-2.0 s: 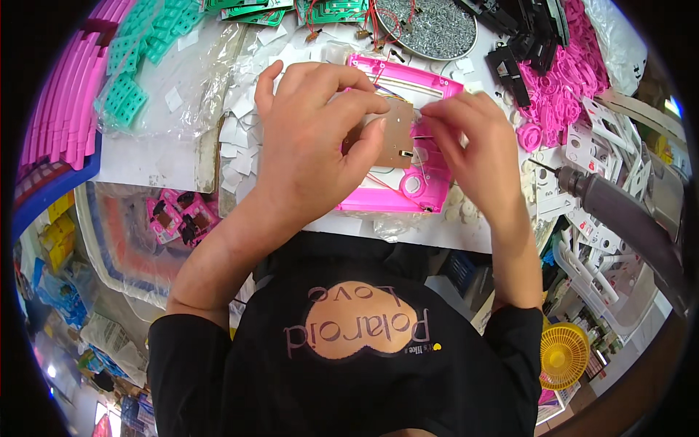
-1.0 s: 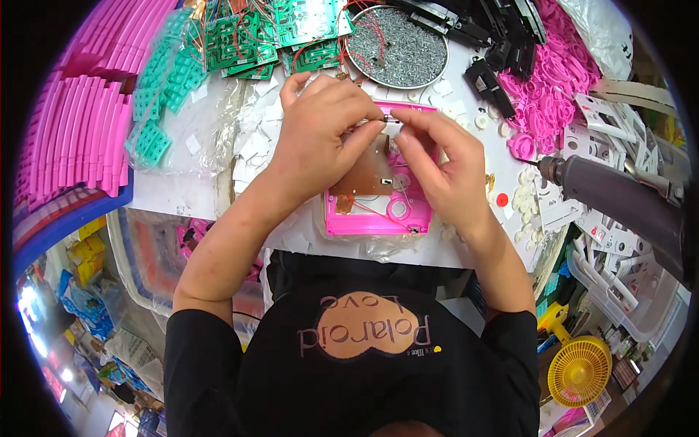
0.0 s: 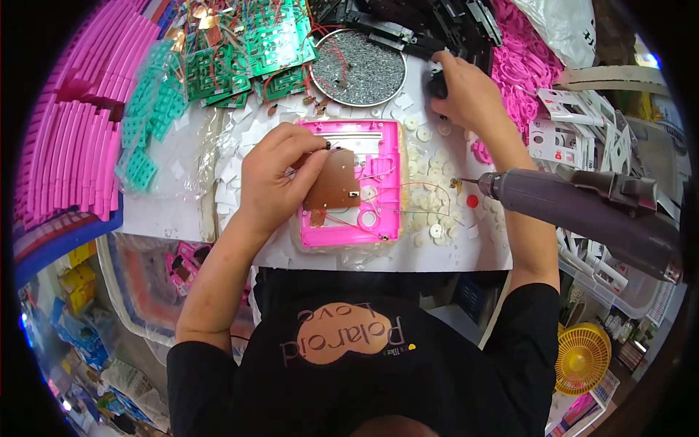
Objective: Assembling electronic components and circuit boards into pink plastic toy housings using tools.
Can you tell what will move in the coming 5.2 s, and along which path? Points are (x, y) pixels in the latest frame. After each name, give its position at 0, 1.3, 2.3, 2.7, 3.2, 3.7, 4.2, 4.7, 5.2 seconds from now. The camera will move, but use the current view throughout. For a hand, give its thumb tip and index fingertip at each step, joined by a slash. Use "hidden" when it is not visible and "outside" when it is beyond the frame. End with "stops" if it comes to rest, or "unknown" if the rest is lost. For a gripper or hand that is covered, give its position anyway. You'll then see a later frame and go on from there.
black plastic feeder mechanism: (439, 85) (352, 181) (355, 193) (354, 195) (355, 189) (359, 190) (351, 190) (348, 193) (347, 183)
left hand: (323, 153)/(323, 143) (325, 161)/(325, 154) (325, 177)/(331, 168) (325, 179)/(340, 167) (328, 172)/(331, 163) (320, 182)/(324, 175) (331, 167)/(328, 166) (332, 169)/(327, 166) (353, 77)/(348, 79)
right hand: (438, 96)/(438, 59) (364, 194)/(374, 166) (366, 208)/(369, 167) (371, 212)/(374, 168) (366, 203)/(370, 164) (365, 204)/(360, 169) (362, 197)/(345, 165) (360, 201)/(343, 169) (373, 208)/(377, 162)

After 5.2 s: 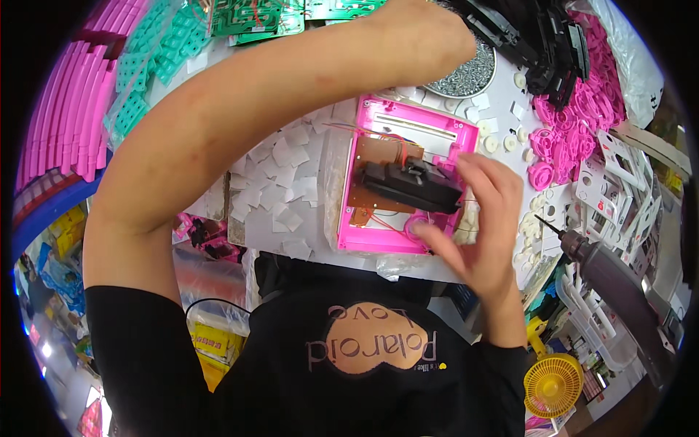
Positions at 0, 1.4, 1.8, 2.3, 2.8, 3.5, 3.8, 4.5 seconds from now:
black plastic feeder mechanism: (411, 185) (418, 181) (421, 179) (416, 182) (419, 180) (425, 168) (438, 132) (421, 127)
gray electric screwdriver: (620, 293) (571, 329) (578, 286) (554, 294) (543, 310) (648, 249) stops
left hand: (438, 54)/(428, 54) (391, 215)/(401, 186) (391, 199)/(405, 166) (400, 204)/(409, 165) (405, 203)/(406, 167) (406, 192)/(405, 127) (398, 198)/(390, 116) (400, 187)/(411, 133)
right hand: (430, 219)/(458, 174) (542, 407)/(580, 362) (556, 333)/(591, 269) (497, 317)/(540, 256) (420, 307)/(483, 248) (441, 191)/(468, 162) (458, 111)/(462, 126) (441, 151)/(446, 123)

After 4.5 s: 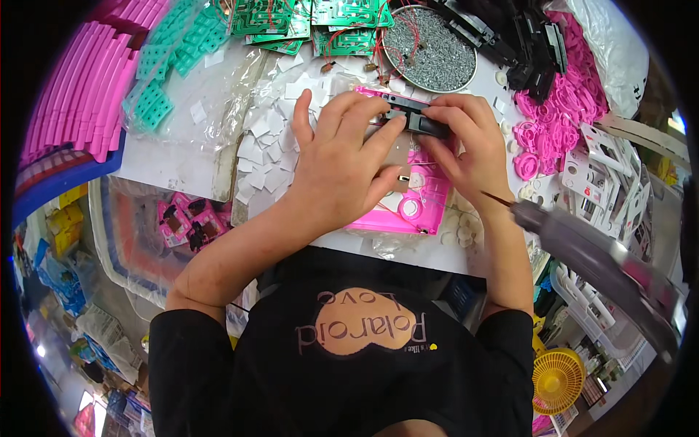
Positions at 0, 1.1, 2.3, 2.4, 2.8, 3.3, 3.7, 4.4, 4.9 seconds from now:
pink housing with brown circuit board: (402, 166) (402, 166) (398, 169) (399, 168) (188, 251) hidden hidden hidden hidden
black plastic feeder mechanism: (408, 117) (446, 120) (429, 125) (436, 129) (150, 226) hidden hidden hidden hidden
gray electric screwdriver: (598, 264) (600, 228) (568, 121) (605, 138) (616, 293) stops
pink spoked plastic wheel: hidden hidden hidden hidden hidden hidden (592, 68) (411, 167) (419, 173)
left hand: (391, 172)/(400, 122) (440, 157)/(442, 153) (421, 140)/(426, 115) (428, 146)/(435, 121) (160, 245)/(154, 182) (153, 244)/(132, 234) (239, 253)/(236, 222) (384, 234)/(407, 198) (381, 221)/(401, 192)
right hand: (428, 140)/(430, 114) (598, 237)/(622, 174) (486, 95)/(505, 82) (555, 126)/(567, 78) (599, 119)/(581, 70) (556, 56)/(561, 48) (593, 72)/(597, 69) (421, 166)/(432, 170) (412, 226)/(418, 192)

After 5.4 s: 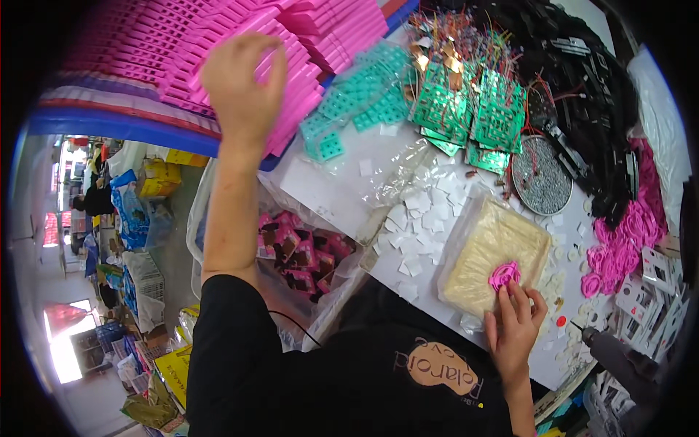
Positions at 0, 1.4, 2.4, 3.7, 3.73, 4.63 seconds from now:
empty pink housing panel: hidden (193, 28) (456, 232) (496, 277) (495, 277) (470, 325)
white printed faceplate: hidden hidden (639, 304) (506, 294) (506, 291) (504, 281)
left hand: (284, 45)/(268, 37) (213, 60)/(193, 39) (427, 224)/(434, 197) (462, 225)/(494, 242) (458, 224)/(492, 241) (477, 276)/(492, 257)
right hand: (492, 315)/(504, 290) (477, 319)/(482, 304) (638, 324)/(651, 307) (515, 326)/(524, 316) (514, 320)/(525, 309) (491, 255)/(494, 231)

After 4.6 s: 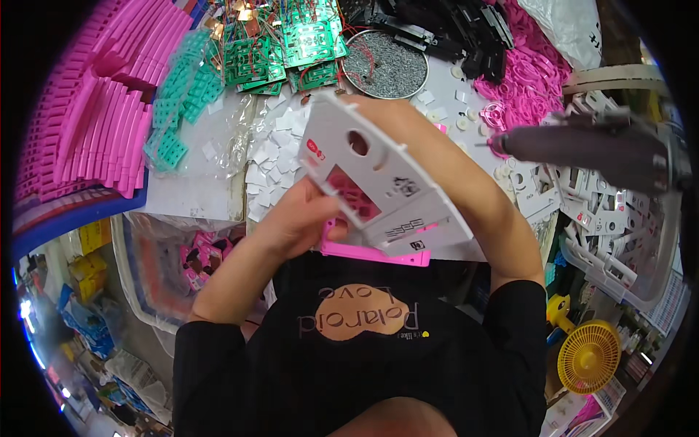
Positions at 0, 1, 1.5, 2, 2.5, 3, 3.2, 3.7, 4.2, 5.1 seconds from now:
empty pink housing panel: (371, 243) (359, 185) (351, 189) (323, 167) (330, 174) (316, 179) (325, 178) (320, 171) (318, 182) (336, 162)
white printed faceplate: (377, 180) (350, 190) (333, 202) (317, 179) (317, 189) (312, 198) (309, 204) (314, 203) (309, 212) (322, 187)
left hand: (343, 190)/(362, 165) (306, 173)/(292, 115) (295, 177)/(286, 136) (269, 163)/(280, 147) (245, 133)/(284, 127) (283, 117)/(270, 101) (314, 143)/(300, 126) (252, 141)/(263, 120) (242, 146)/(264, 130) (343, 182)/(279, 81)
right hand: (346, 161)/(337, 137) (411, 161)/(374, 151) (381, 178)/(360, 158) (360, 229)/(350, 173) (359, 268)/(353, 198) (356, 255)/(352, 202) (362, 247)/(359, 198) (366, 252)/(366, 201) (354, 262)/(358, 217) (374, 239)/(368, 198)

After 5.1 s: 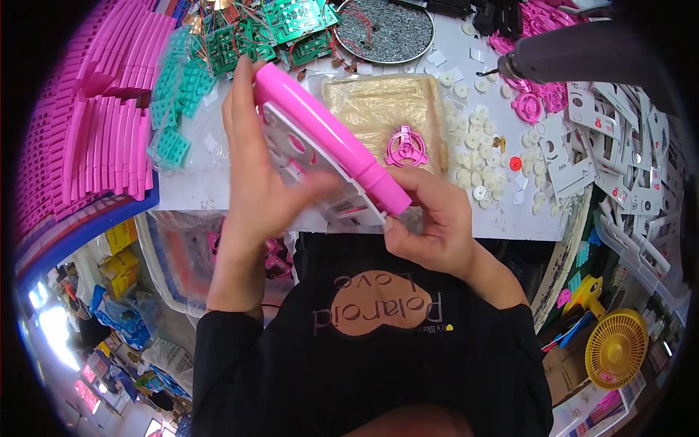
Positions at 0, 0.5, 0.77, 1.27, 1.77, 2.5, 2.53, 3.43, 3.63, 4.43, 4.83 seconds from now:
empty pink housing panel: (330, 140) (360, 119) (355, 128) (359, 130) (347, 123) (328, 150) (327, 154) (336, 160) (363, 115) (305, 83) (293, 119)
white printed faceplate: (317, 169) (331, 134) (330, 143) (332, 148) (328, 145) (322, 172) (319, 177) (331, 194) (353, 137) (297, 101) (288, 144)
left hand: (340, 161)/(253, 63) (357, 212)/(344, 187) (357, 223)/(348, 210) (358, 228)/(351, 223) (374, 252)/(373, 217) (253, 154)/(257, 126) (253, 161)/(253, 129) (226, 162)/(267, 117) (235, 124)/(288, 117) (217, 121)/(269, 102) (169, 131)/(222, 90)
right hand: (384, 221)/(371, 177) (374, 217)/(371, 172) (379, 218)/(371, 187) (388, 215)/(377, 199) (389, 209)/(379, 187) (403, 227)/(401, 165) (403, 219)/(405, 152) (382, 182)/(384, 126) (412, 126)/(410, 83) (377, 157)/(368, 115) (376, 170)/(370, 133)

